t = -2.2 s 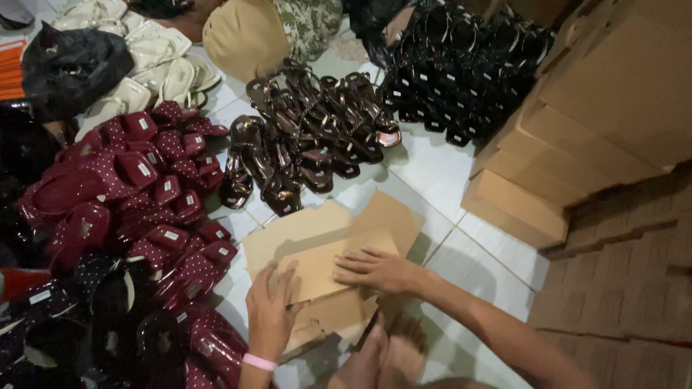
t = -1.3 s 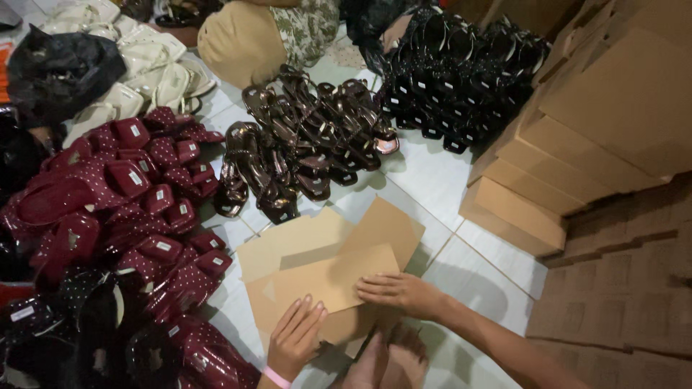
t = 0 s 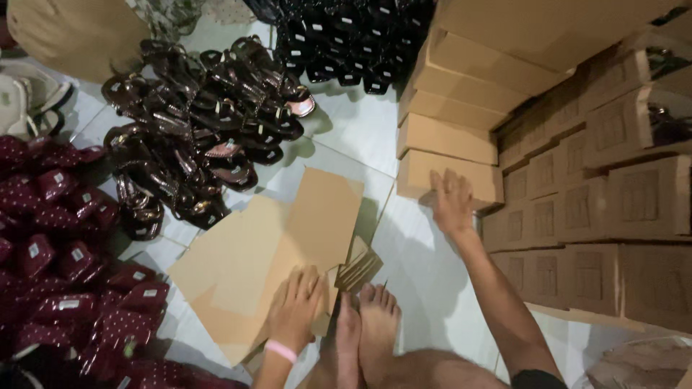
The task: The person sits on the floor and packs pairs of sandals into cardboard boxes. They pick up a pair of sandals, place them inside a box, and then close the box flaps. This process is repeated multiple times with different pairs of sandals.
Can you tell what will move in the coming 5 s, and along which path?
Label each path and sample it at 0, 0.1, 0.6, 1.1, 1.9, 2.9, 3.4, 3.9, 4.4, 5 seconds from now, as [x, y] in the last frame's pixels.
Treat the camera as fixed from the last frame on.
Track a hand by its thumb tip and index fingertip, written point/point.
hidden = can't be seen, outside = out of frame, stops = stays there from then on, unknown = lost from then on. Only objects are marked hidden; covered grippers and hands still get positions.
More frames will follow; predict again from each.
brown cardboard shoe box: [449, 182] [449, 180] [425, 188] stops
brown cardboard shoe box: [301, 254] [299, 255] [287, 274] [216, 288] [265, 298] [258, 309] [263, 311] [264, 309] [262, 276] [281, 291]
left hand: [307, 335]/[319, 279] [305, 329]/[323, 279] [286, 379]/[251, 384] outside/[195, 388] [246, 348]/[234, 330] [240, 338]/[228, 335] [242, 343]/[239, 344] [252, 322]/[229, 321] [195, 283]/[197, 269] [131, 206]/[99, 239]
right hand: [442, 207]/[434, 176] [442, 200]/[434, 174] [385, 267]/[391, 240] [308, 305]/[297, 283] [285, 281]/[278, 272] [316, 252]/[309, 239] [315, 268]/[287, 246] [299, 280]/[288, 247] [337, 265]/[316, 260] [349, 279]/[336, 272]

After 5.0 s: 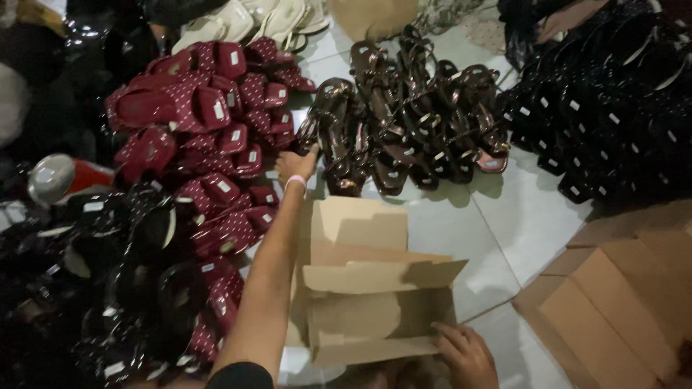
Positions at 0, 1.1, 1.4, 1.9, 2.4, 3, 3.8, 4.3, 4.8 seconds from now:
brown cardboard shoe box: [381, 313] [390, 321] [390, 321] [390, 321] [385, 308] [381, 321] [374, 310] [371, 333] [369, 331]
pair of bronze strappy sandals: [311, 128] [251, 182] outside outside [388, 358] outside stops
left hand: [316, 144]/[278, 151] [221, 223]/[190, 223] [354, 317]/[335, 282] [356, 312]/[368, 293] [336, 328]/[344, 307] [315, 332]/[319, 299] [335, 331]/[316, 289] [331, 337]/[315, 288] [332, 335]/[296, 281]
right hand: [440, 355]/[435, 340] [465, 342]/[491, 292] [525, 307]/[529, 280] [537, 335]/[540, 315] [448, 335]/[435, 317] [446, 346]/[445, 305] [416, 317]/[434, 287] [360, 271]/[355, 223] [358, 325]/[345, 292]

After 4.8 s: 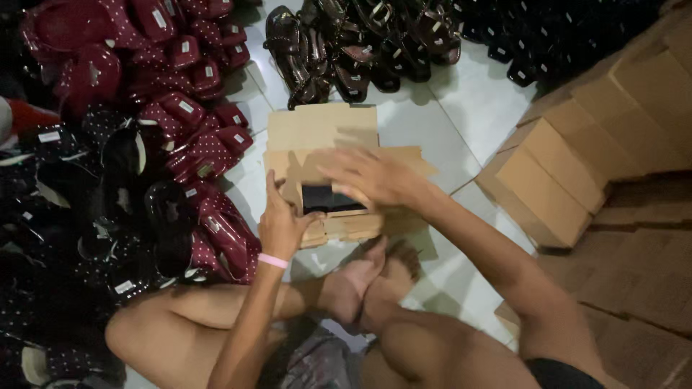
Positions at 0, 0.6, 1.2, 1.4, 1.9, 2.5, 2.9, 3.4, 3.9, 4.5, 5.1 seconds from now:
brown cardboard shoe box: [357, 197] [360, 194] [374, 184] [373, 188] [367, 190] [369, 197] [371, 193] [371, 192] [373, 197] [366, 189] [521, 211]
brown cardboard shoe box: [288, 168] [288, 168] [288, 168] [288, 168] [288, 168] [288, 168] [288, 168] [288, 168] [288, 168] [288, 168] [368, 173]
left hand: [324, 220]/[279, 179] [348, 220]/[353, 210] [346, 223]/[354, 214] [348, 220]/[356, 213] [348, 233]/[352, 222] [335, 231]/[349, 218] [336, 232]/[336, 214] [329, 216]/[299, 185] [342, 232]/[352, 220] [342, 225]/[353, 208] [305, 223]/[335, 206]
right hand: [346, 202]/[328, 173] [406, 222]/[372, 201] [413, 228]/[381, 203] [413, 229]/[382, 205] [406, 219]/[380, 206] [404, 220]/[384, 206] [405, 217]/[387, 207] [411, 215]/[399, 207] [416, 218]/[400, 213] [379, 222]/[369, 174] [522, 230]/[543, 194]

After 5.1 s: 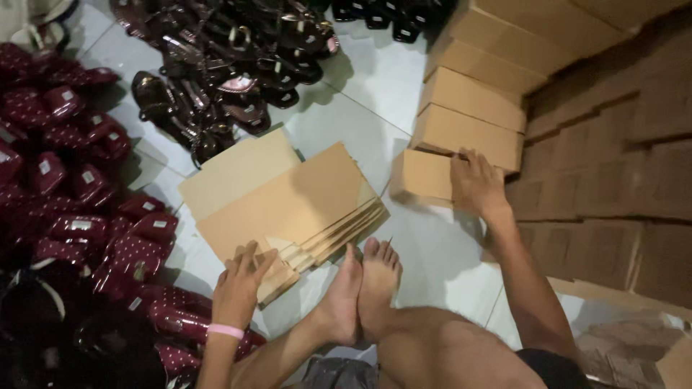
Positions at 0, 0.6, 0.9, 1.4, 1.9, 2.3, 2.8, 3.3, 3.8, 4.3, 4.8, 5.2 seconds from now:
brown cardboard shoe box: [443, 179] [457, 183] stops
brown cardboard shoe box: [290, 207] [300, 209] [264, 246] [280, 242] [279, 243] [286, 246] [279, 248] [274, 248] [269, 234] [298, 255] [282, 243] [279, 242]
single bronze strappy sandal: [175, 117] [175, 117] [175, 117] [175, 117] [175, 117] [175, 117] [175, 117] [175, 117] [175, 117] [175, 117] [185, 125] [163, 138]
left hand: [249, 282]/[271, 252] [276, 284]/[275, 286] [224, 301]/[171, 301] [261, 278]/[251, 254] [256, 275]/[263, 264] [260, 276]/[244, 274] [253, 279]/[239, 274] [197, 268]/[198, 253] [184, 226]/[199, 218] [211, 285]/[209, 273] [226, 176]/[223, 131] [202, 184]/[193, 170]
right hand: [453, 196]/[454, 157] [372, 242]/[362, 237] [330, 244]/[327, 234] [304, 236]/[303, 217] [335, 234]/[328, 226] [350, 210]/[344, 195] [343, 224]/[314, 202] [328, 217]/[326, 192] [337, 226]/[322, 198] [344, 205]/[344, 176] [339, 209]/[339, 179] [336, 211]/[337, 176]

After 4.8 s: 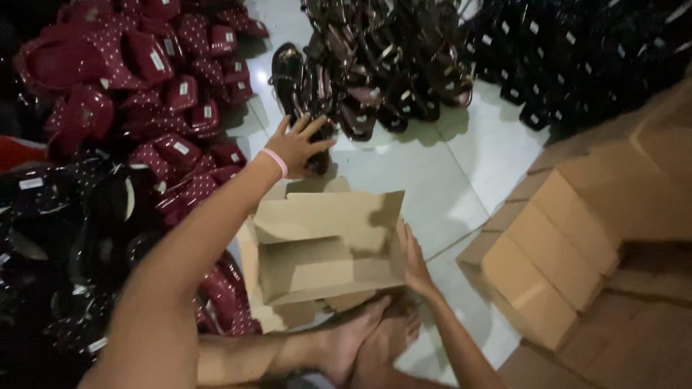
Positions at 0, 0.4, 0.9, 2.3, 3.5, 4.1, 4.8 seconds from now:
brown cardboard shoe box: [330, 254] [329, 253] [336, 245] [333, 303] [333, 303] [331, 268] [339, 277]
single bronze strappy sandal: [299, 106] [271, 100] [265, 123] stops
pair of bronze strappy sandals: [351, 92] [351, 92] [313, 71] [399, 271] [345, 265] [334, 265] [334, 265]
left hand: [318, 173]/[337, 132] [288, 165]/[285, 148] [327, 104]/[298, 95] [321, 285]/[327, 244] [292, 289]/[305, 252] [261, 269]/[252, 243] [277, 295]/[274, 253]
right hand: [395, 248]/[408, 220] [393, 251]/[409, 217] [394, 245]/[409, 217] [491, 255]/[471, 228] [408, 273]/[407, 265] [402, 281]/[399, 253] [398, 291]/[405, 251]

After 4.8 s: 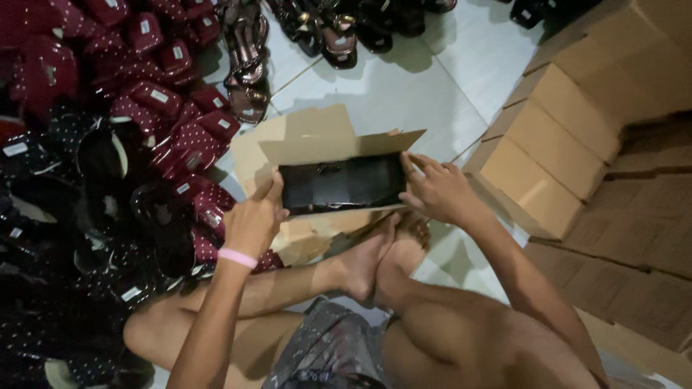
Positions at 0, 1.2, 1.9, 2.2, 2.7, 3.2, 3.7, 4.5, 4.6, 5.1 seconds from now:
left hand: [286, 213]/[276, 173] [295, 214]/[268, 171] [309, 227]/[314, 211] [317, 226]/[326, 216] [315, 233]/[325, 220] [316, 238]/[326, 222] [312, 231]/[324, 212] [307, 227]/[317, 211] [306, 221]/[314, 207] [314, 224]/[321, 207]
right hand: [403, 197]/[406, 157] [293, 143]/[274, 103] [375, 218]/[341, 197] [374, 219]/[340, 200] [386, 223]/[355, 201] [385, 223]/[355, 199] [386, 226]/[358, 201] [399, 214]/[381, 199] [404, 213]/[392, 195] [396, 203]/[384, 194]

